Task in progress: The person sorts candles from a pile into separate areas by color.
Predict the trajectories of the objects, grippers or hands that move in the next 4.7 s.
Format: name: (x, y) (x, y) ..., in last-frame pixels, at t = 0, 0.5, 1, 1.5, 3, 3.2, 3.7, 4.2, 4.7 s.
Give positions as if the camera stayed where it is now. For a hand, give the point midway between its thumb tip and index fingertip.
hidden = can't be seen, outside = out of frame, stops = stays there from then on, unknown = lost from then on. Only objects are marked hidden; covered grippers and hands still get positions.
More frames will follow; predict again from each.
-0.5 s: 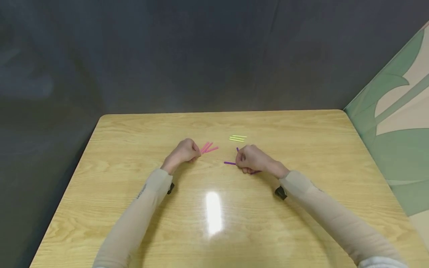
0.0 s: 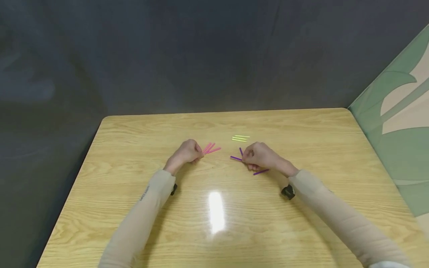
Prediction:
purple candle: (237, 159) (245, 155) (247, 152) (249, 151) (261, 150) stops
left hand: (207, 157) (206, 155) (207, 154) (213, 153) (225, 157) (226, 157) (227, 159) stops
right hand: (249, 161) (256, 159) (258, 157) (261, 156) (273, 157) stops

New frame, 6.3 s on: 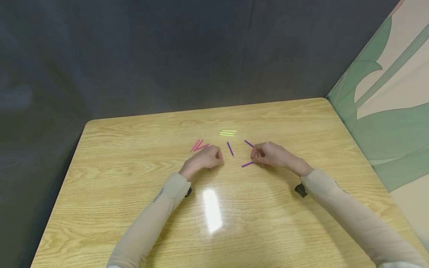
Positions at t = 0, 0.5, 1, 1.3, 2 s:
purple candle: (249, 164) (249, 164) (247, 164) (247, 161) (248, 147)
left hand: (226, 163) (227, 162) (228, 161) (226, 160) (228, 151)
right hand: (258, 160) (258, 163) (257, 164) (258, 161) (259, 149)

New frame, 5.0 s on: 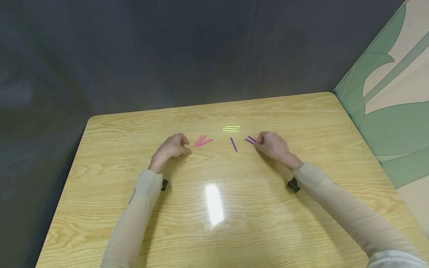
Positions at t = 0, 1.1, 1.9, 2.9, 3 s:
right hand: (262, 145) (259, 142) (244, 146) (244, 150) (243, 150)

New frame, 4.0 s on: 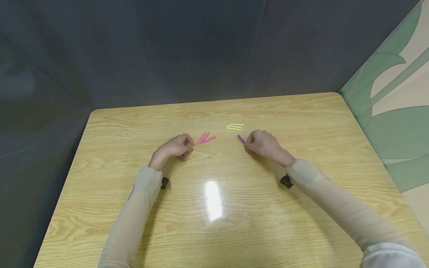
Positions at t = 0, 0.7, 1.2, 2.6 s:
purple candle: (242, 140) (251, 136) (256, 136) (254, 141)
left hand: (198, 146) (200, 138) stops
right hand: (251, 145) (261, 142) (267, 141) (265, 145)

